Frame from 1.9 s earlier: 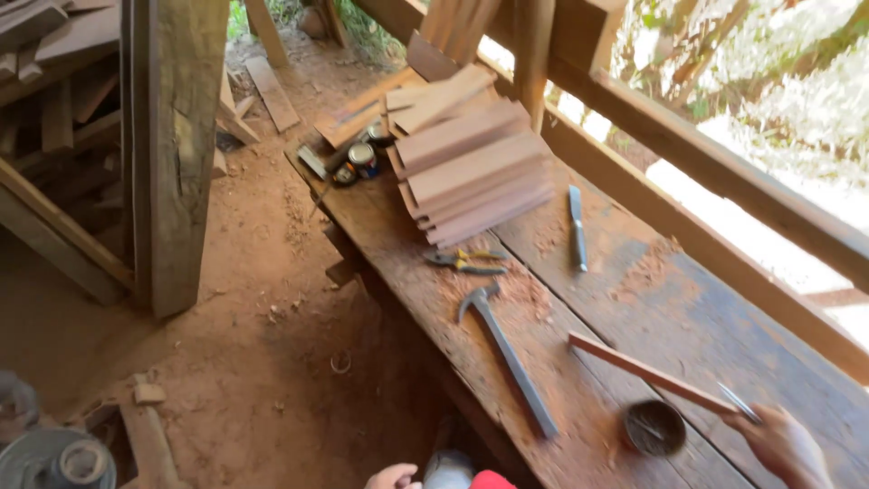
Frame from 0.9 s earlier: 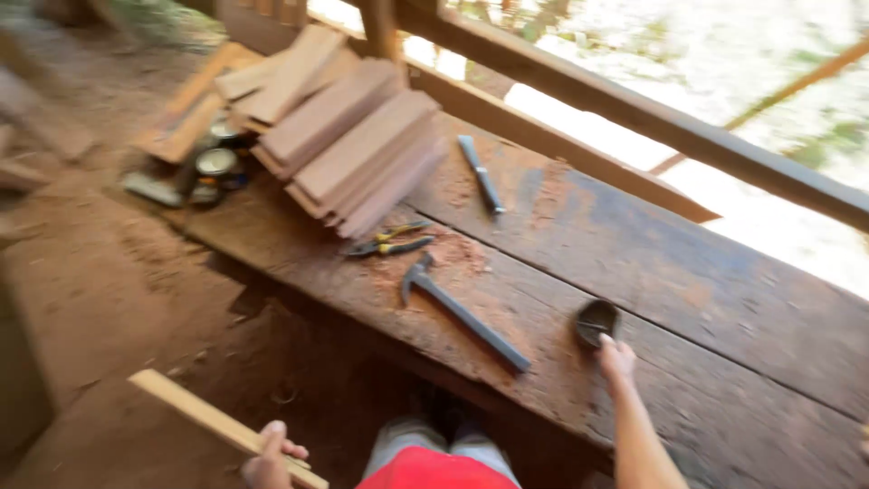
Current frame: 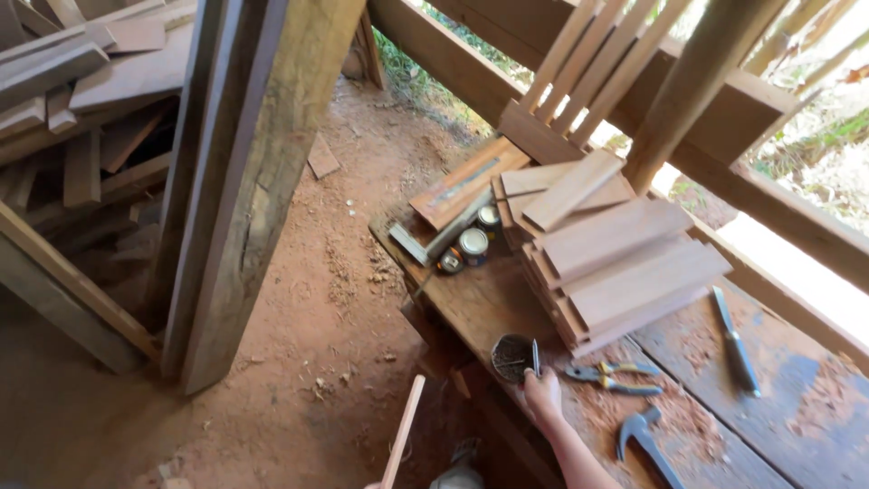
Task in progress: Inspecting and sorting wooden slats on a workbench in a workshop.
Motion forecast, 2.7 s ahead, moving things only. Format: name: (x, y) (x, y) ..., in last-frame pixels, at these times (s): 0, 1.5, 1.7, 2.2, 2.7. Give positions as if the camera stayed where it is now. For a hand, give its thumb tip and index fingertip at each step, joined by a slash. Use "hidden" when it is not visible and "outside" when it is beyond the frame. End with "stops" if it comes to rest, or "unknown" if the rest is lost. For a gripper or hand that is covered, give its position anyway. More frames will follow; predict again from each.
flat light wooden slat: (402, 435) (453, 296) stops
small round tin of nails: (513, 359) (484, 294) stops
claw hammer: (657, 459) (657, 459) (665, 481) outside (555, 441)
left hand: (407, 468)/(392, 444) (502, 439)/(509, 428) (499, 486)/(512, 483) outside (558, 464)/(555, 441)
right hand: (531, 373)/(532, 374) outside outside outside outside

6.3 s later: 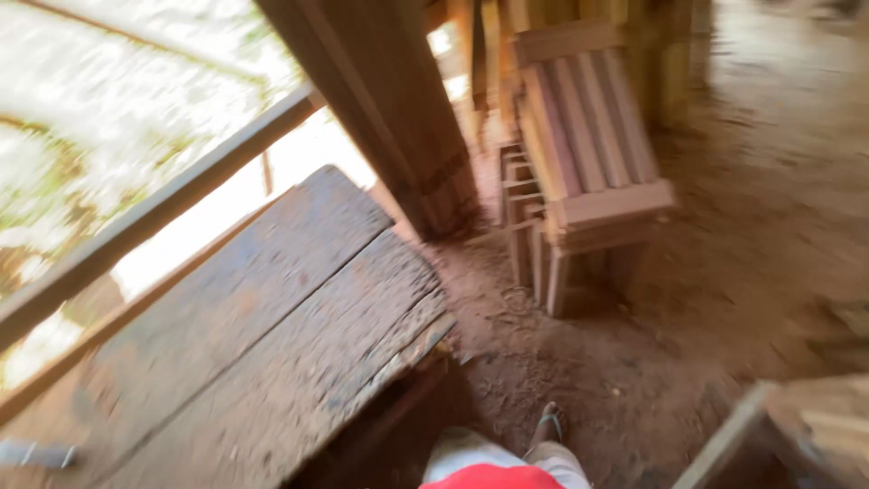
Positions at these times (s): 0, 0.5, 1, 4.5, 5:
long thin reddish wooden strip: hidden hidden hidden (327, 419) (330, 444)

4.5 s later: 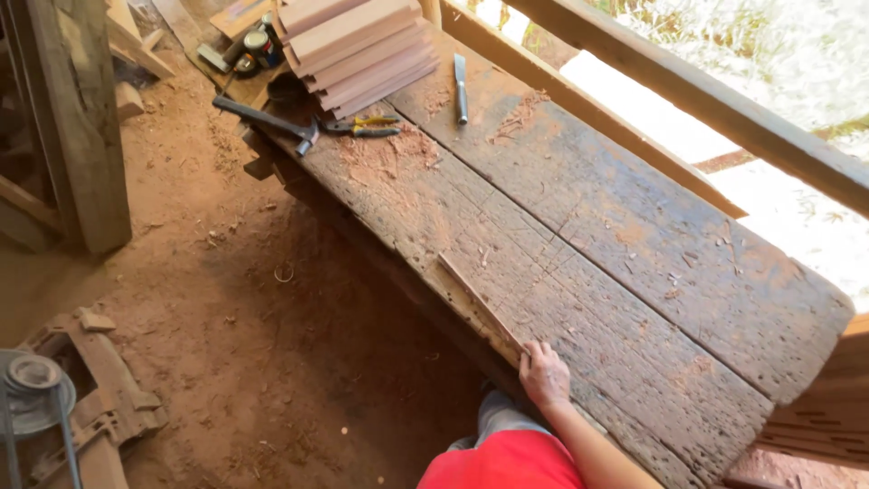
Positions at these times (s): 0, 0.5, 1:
long thin reddish wooden strip: (492, 314) (471, 324) (641, 295)
right hand: (525, 355)/(527, 345) (506, 357)/(504, 350) (654, 322)/(650, 320)

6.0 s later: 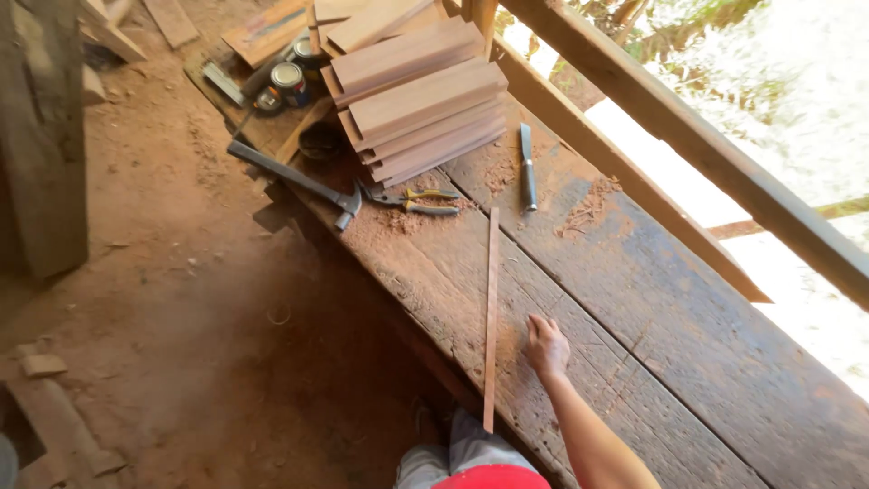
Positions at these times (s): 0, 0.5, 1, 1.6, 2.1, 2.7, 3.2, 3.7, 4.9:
long thin reddish wooden strip: (492, 319) (492, 319) (505, 319) (502, 338) (552, 427) (621, 412) (743, 386) (748, 379) (714, 299)
right hand: (527, 322)/(529, 317) (524, 306)/(526, 300) (471, 351)/(489, 344) (502, 373)/(498, 351) (543, 439)/(536, 433) (622, 442)/(617, 433) (720, 383)/(727, 369) (598, 385)/(600, 380) (589, 366)/(590, 357)

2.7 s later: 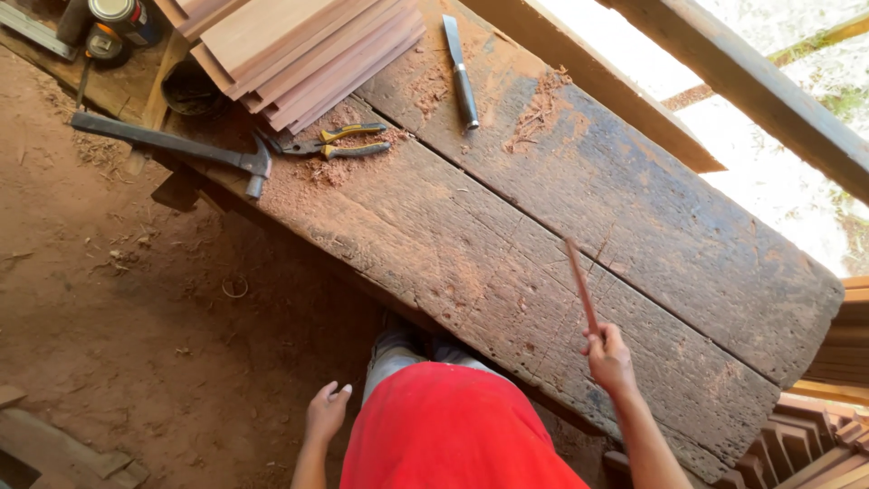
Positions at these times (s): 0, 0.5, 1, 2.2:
long thin reddish wooden strip: (591, 319) (713, 280) (714, 264) (678, 186)
left hand: (346, 390)/(334, 386) (342, 393)/(330, 388) (363, 405)/(351, 403) (373, 420)/(360, 419)
right hand: (595, 339)/(589, 332) (685, 271)/(692, 257) (567, 291)/(568, 285) (556, 275)/(556, 265)

